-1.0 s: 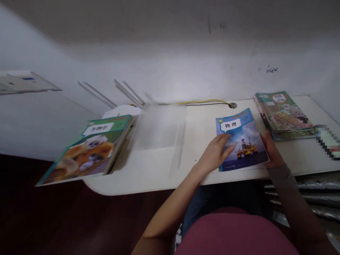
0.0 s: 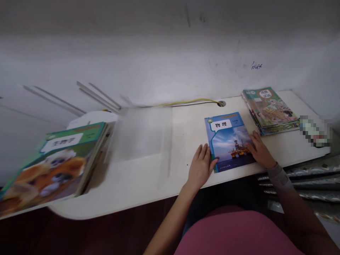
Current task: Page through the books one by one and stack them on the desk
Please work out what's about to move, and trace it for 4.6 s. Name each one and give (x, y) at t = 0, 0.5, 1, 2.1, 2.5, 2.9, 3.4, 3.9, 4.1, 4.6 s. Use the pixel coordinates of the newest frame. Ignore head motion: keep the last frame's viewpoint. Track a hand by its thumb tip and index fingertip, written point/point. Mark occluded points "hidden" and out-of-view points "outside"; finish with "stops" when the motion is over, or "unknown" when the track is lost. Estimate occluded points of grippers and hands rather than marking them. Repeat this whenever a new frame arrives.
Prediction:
blue physics textbook: (230, 142) (226, 141) (220, 143) (218, 143) (218, 144) (218, 146) (219, 146) (218, 146) stops
clear plastic book cover: (202, 146) (202, 146) (202, 146) (187, 151) (183, 153) (181, 152) (179, 154) (176, 155) (174, 156) (161, 164)
left hand: (217, 160)/(211, 148) (204, 159)/(204, 146) (188, 159)/(181, 147) (177, 158)/(180, 151) (193, 168)/(190, 157) (193, 168)/(187, 155) (191, 169)/(188, 155) (188, 169)/(190, 157) (184, 170)/(190, 159) (220, 165)/(204, 147)
right hand: (246, 145)/(247, 134) (214, 159)/(206, 145) (201, 163)/(195, 149) (193, 165)/(188, 153) (195, 129)/(193, 118) (197, 128)/(196, 122) (196, 128)/(196, 125) (193, 126)/(193, 120) (192, 132)/(192, 120) (199, 144)/(196, 134)

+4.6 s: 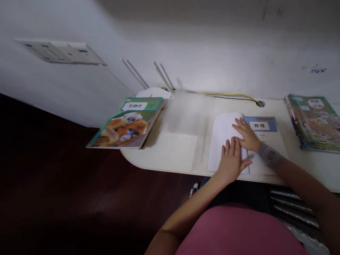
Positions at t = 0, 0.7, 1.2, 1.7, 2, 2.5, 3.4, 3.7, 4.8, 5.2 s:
clear plastic book cover: (207, 142) (207, 142) (207, 142) (207, 142) (203, 141) (207, 141) (202, 143) (198, 142) (199, 138) (218, 140)
left hand: (251, 162)/(239, 140) (240, 159)/(227, 142) (239, 161)/(226, 143) (234, 159)/(224, 144) (201, 149)/(192, 141) (205, 148)/(197, 135) (195, 157)/(195, 147) (209, 164)/(205, 151) (197, 154)/(195, 147) (209, 148)/(203, 141)
right hand: (233, 136)/(231, 126) (233, 133)/(235, 120) (231, 135)/(235, 121) (228, 138)/(233, 123) (229, 152)/(233, 137) (229, 175)/(233, 155) (224, 165)/(221, 156) (195, 166)/(189, 150) (205, 112)/(205, 105) (207, 124)/(206, 121)

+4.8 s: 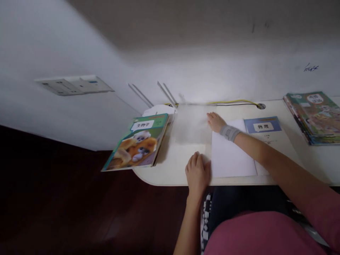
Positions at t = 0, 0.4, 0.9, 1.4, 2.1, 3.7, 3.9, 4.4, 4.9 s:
blue physics textbook: (251, 147) (255, 146) (267, 143) (264, 143) (261, 144) (264, 138) (263, 139) (264, 141) (263, 144)
clear plastic book cover: (207, 147) (225, 145) (277, 140) (279, 141) (277, 137) (277, 137) (276, 139) (275, 140) (272, 143)
left hand: (207, 162)/(204, 156) (219, 156)/(213, 149) (278, 146)/(269, 129) (284, 143)/(271, 126) (283, 129)/(272, 117) (296, 157)/(287, 135) (303, 163)/(296, 141) (305, 167)/(295, 140) (304, 174)/(291, 149)
right hand: (209, 121)/(207, 114) (214, 133)/(212, 129) (286, 129)/(285, 127) (295, 134)/(290, 124) (287, 125)/(267, 126) (305, 149)/(278, 147) (308, 150)/(284, 143) (314, 141)/(311, 131) (300, 145)/(295, 135)

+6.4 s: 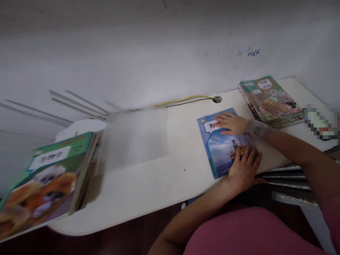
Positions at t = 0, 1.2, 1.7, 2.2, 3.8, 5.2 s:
blue physics textbook: (226, 142) (227, 145) (230, 146) (230, 146) (269, 98) (267, 104)
clear plastic book cover: (226, 142) (227, 145) (230, 146) (230, 146) (269, 98) (267, 104)
left hand: (268, 181)/(261, 153) (254, 194)/(248, 163) (226, 162)/(222, 145) (221, 159)/(217, 149) (252, 123)/(252, 110) (151, 144)/(153, 136)
right hand: (222, 133)/(213, 124) (204, 124)/(197, 117) (253, 153)/(250, 141) (253, 145)/(248, 141) (289, 101)/(293, 95) (203, 149)/(199, 129)

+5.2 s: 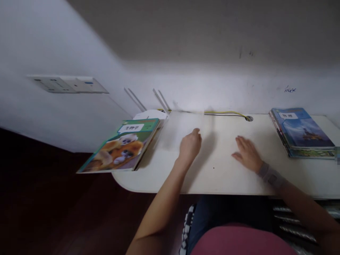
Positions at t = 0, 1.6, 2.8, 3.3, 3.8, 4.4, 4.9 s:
green biology textbook with monkeys: (121, 145) hidden (246, 147) (251, 147) (241, 144) (212, 152) (212, 151)
clear plastic book cover: (183, 132) (215, 154) stops
right hand: (232, 154)/(233, 137) (259, 178)/(258, 167) (243, 177)/(244, 160) (256, 166)/(269, 153) (246, 164)/(250, 145) (191, 182)/(196, 162) (198, 179)/(198, 170)

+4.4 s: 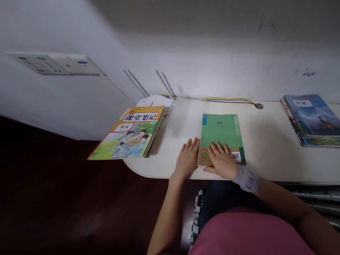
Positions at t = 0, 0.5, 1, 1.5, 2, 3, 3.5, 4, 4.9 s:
green biology textbook with monkeys: (221, 140) (221, 139) (226, 140) (231, 139) (234, 139) (237, 141) stops
clear plastic book cover: (228, 142) (228, 142) (228, 142) (228, 142) (228, 142) (276, 139) (280, 138) (277, 138) (277, 139)
left hand: (199, 154)/(200, 141) (196, 151)/(199, 144) (244, 160)/(243, 142) (270, 171)/(265, 152) (271, 171)/(269, 152) (275, 175)/(270, 155) (263, 157)/(258, 142) (264, 155)/(261, 141) (268, 154)/(264, 141)
right hand: (204, 168)/(207, 149) (210, 166)/(209, 157) (241, 151)/(243, 156) (268, 168)/(269, 152) (272, 165)/(274, 150) (271, 165)/(270, 152) (274, 152)/(273, 140) (270, 149)/(270, 135) (269, 150)/(269, 135)

